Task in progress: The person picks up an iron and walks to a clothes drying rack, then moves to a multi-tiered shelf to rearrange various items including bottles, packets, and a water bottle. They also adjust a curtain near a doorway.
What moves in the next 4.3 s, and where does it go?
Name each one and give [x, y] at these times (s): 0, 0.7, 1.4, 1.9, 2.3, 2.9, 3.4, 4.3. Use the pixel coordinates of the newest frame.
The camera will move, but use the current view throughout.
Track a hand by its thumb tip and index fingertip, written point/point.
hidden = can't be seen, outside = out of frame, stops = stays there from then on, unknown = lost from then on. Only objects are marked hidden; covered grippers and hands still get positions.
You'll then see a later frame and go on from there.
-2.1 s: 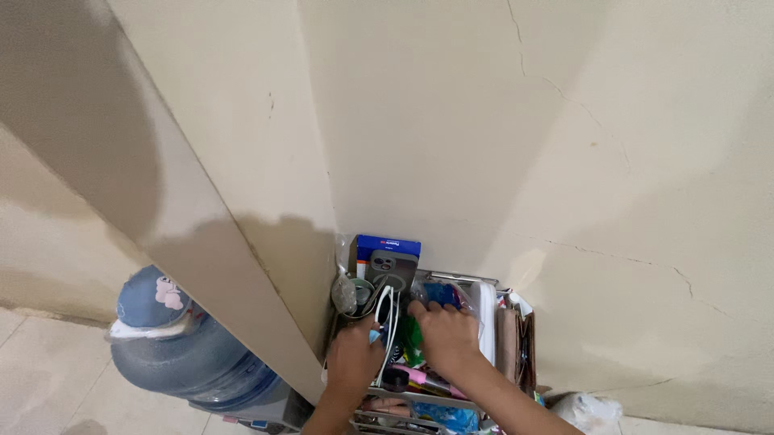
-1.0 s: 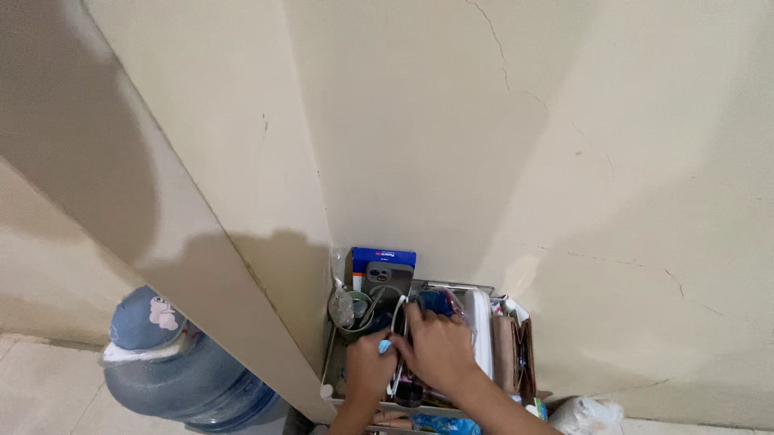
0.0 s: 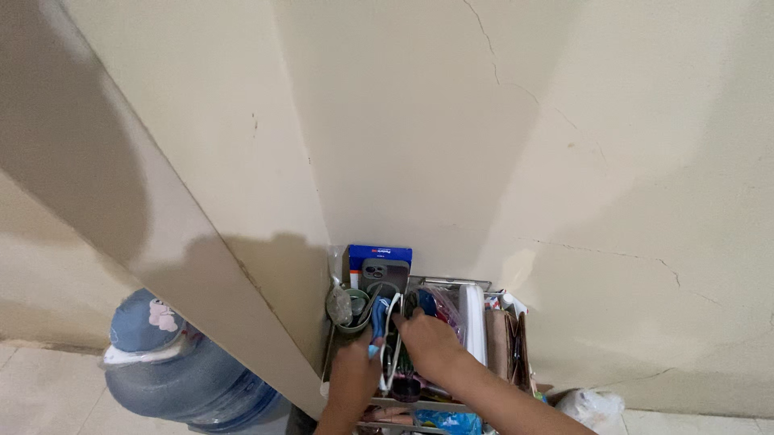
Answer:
white sunglasses: [392, 341] [357, 349] stops
blue glasses pouch: [379, 318] [349, 345] [321, 362] [329, 355] stops
small light blue wrapper: [373, 350] [359, 351] [352, 358] [366, 407] [335, 404] [356, 381] [358, 382] [362, 375]
small black round jar: [406, 387] [395, 381] [385, 376] hidden hidden hidden hidden [333, 371]
pink tube: [409, 383] [409, 383] [409, 383] [409, 383] [409, 383] [409, 383] [401, 387] [394, 398]
left hand: [379, 344]/[372, 336] [381, 351]/[351, 363] [361, 363]/[363, 346] [374, 410]/[379, 390] [346, 409]/[350, 391] [375, 394]/[357, 349] [380, 396]/[366, 349] [385, 377]/[365, 354]
right hand: [418, 346]/[398, 320] [407, 392]/[413, 376] [400, 379]/[400, 355] [352, 364]/[352, 354] [348, 362]/[348, 366] [448, 401]/[447, 401] [455, 404]/[447, 390] [448, 413]/[433, 394]

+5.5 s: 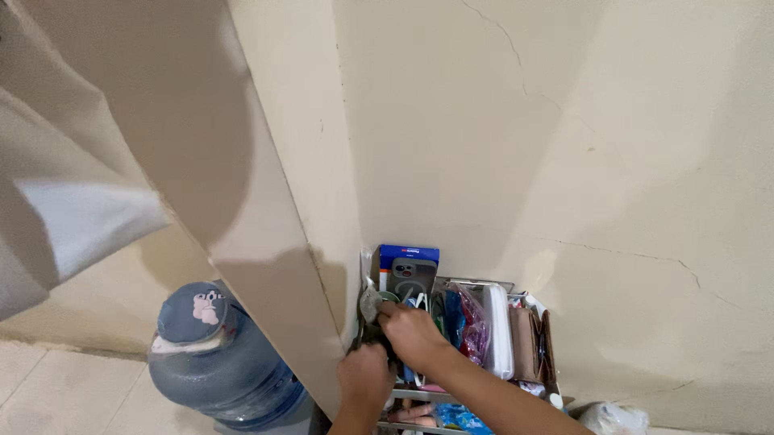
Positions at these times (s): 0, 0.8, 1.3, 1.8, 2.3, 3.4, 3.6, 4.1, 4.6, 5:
small light blue wrapper: hidden [385, 362] [384, 351] hidden hidden hidden [548, 423] outside hidden hidden
green cup: [380, 312] [378, 326] [387, 317] [385, 326] [383, 335] stops
crumpled blue plastic packet: [462, 418] [462, 418] [462, 418] [462, 418] [462, 418] [462, 418] [462, 418] [462, 418] [470, 407] [477, 409]
left hand: [390, 367]/[379, 367] [391, 370]/[374, 357] [394, 346]/[385, 323] [395, 312]/[403, 312] [490, 313]/[489, 291] outside outside [447, 428]/[451, 418] [460, 425]/[457, 418] outside/[462, 409]
right hand: [395, 333]/[386, 325] [419, 275]/[415, 245] [416, 271]/[423, 249] [517, 245]/[514, 238] [494, 299]/[476, 286] [566, 404]/[549, 407] [525, 414]/[517, 404] outside/[481, 434] outside/[486, 424] outside/[489, 423]

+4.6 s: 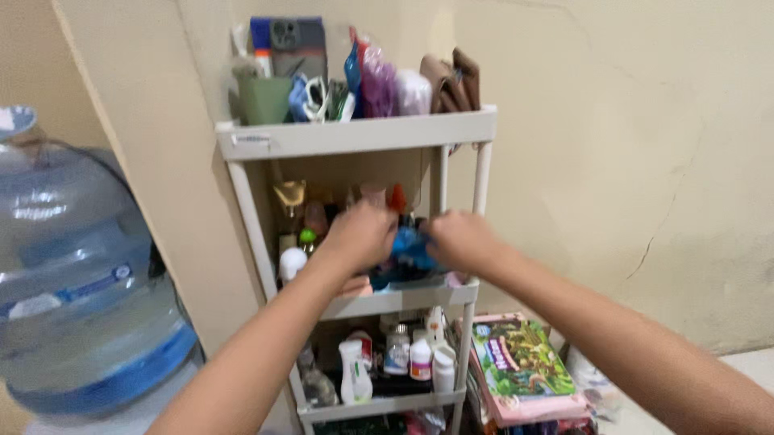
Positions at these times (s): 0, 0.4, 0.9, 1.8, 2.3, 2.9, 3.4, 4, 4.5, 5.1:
crumpled blue plastic packet: [411, 248] [414, 221] [415, 222] outside outside outside [378, 21] hidden hidden hidden
left hand: [392, 231]/[388, 232] [407, 213]/[385, 186] [403, 187]/[397, 188] outside outside [358, 18]/[345, 38] [373, 4]/[350, 36] [434, 331]/[438, 320] outside outside
right hand: [433, 247]/[430, 237] [427, 217]/[425, 198] [426, 245]/[426, 215] outside outside outside [398, 15]/[392, 2] [450, 257]/[446, 262] outside outside

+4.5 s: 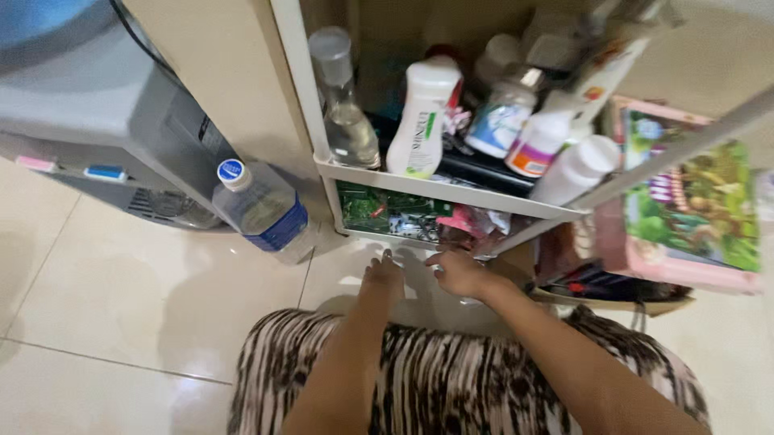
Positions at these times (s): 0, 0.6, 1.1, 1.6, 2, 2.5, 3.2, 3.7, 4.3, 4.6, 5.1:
small light blue wrapper: [421, 288] [417, 248] [399, 258] hidden hidden hidden hidden hidden hidden hidden hidden
left hand: [396, 287]/[393, 271] [416, 254]/[412, 224] [399, 250]/[401, 207] [490, 198]/[586, 48] unknown
right hand: [439, 277]/[425, 263] [423, 248]/[415, 242] [397, 222]/[389, 230] [518, 170]/[479, 154] unknown

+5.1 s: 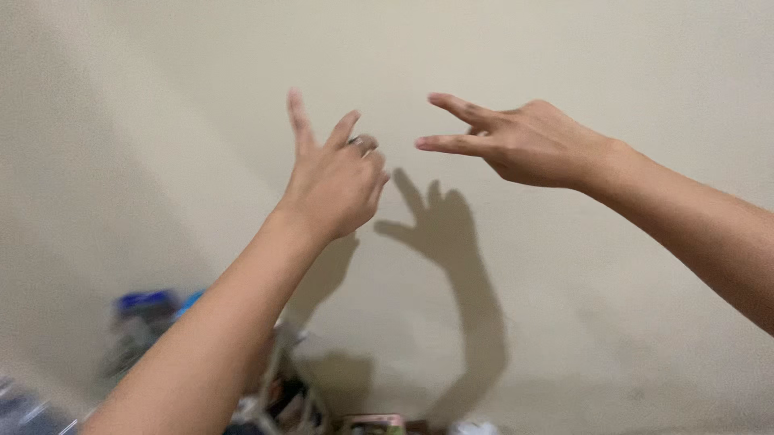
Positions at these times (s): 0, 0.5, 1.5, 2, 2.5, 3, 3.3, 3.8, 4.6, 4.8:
left hand: [377, 176]/[365, 174] [85, 421]/[68, 407] unknown
right hand: [487, 134]/[417, 148] [271, 279]/[196, 273] unknown

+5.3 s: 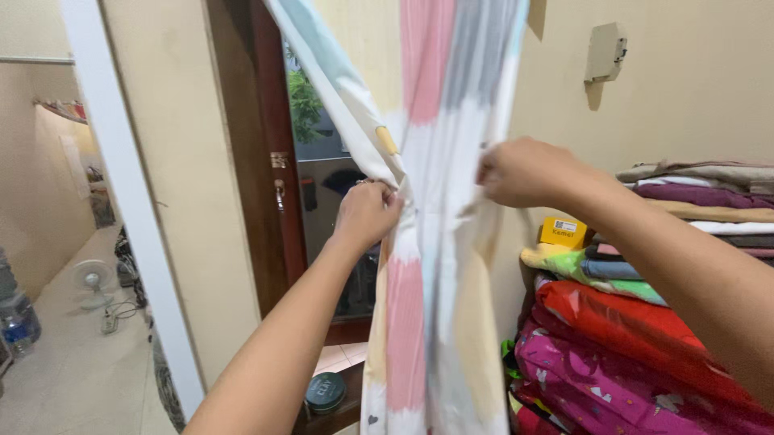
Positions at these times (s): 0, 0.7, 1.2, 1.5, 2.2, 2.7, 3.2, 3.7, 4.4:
small light blue wrapper: [435, 188] [373, 198] [379, 204] hidden hidden hidden hidden hidden hidden
pastel patterned curtain: [438, 205] [488, 192] [548, 203] [522, 201] [513, 209] [522, 218] [527, 223] [527, 223] [522, 234]
wood-framed window sash: [321, 181] [321, 181] [376, 155] [366, 148] [364, 176] [354, 177] [364, 170] [369, 156] [393, 334]
left hand: [406, 202]/[391, 198] [406, 247]/[384, 211] [399, 285]/[410, 269] [377, 272]/[383, 274] [380, 302]/[373, 301] [375, 317]/[376, 305] [403, 267]/[388, 247] [405, 268]/[418, 218] [383, 287]/[434, 220]
right hand: [495, 184]/[487, 182] [355, 180]/[363, 156] [379, 182]/[390, 170] [374, 186]/[383, 174] [370, 203]/[376, 191] [348, 198]/[352, 181] [324, 206]/[327, 185] [318, 204]/[322, 183] [323, 185]/[330, 163]

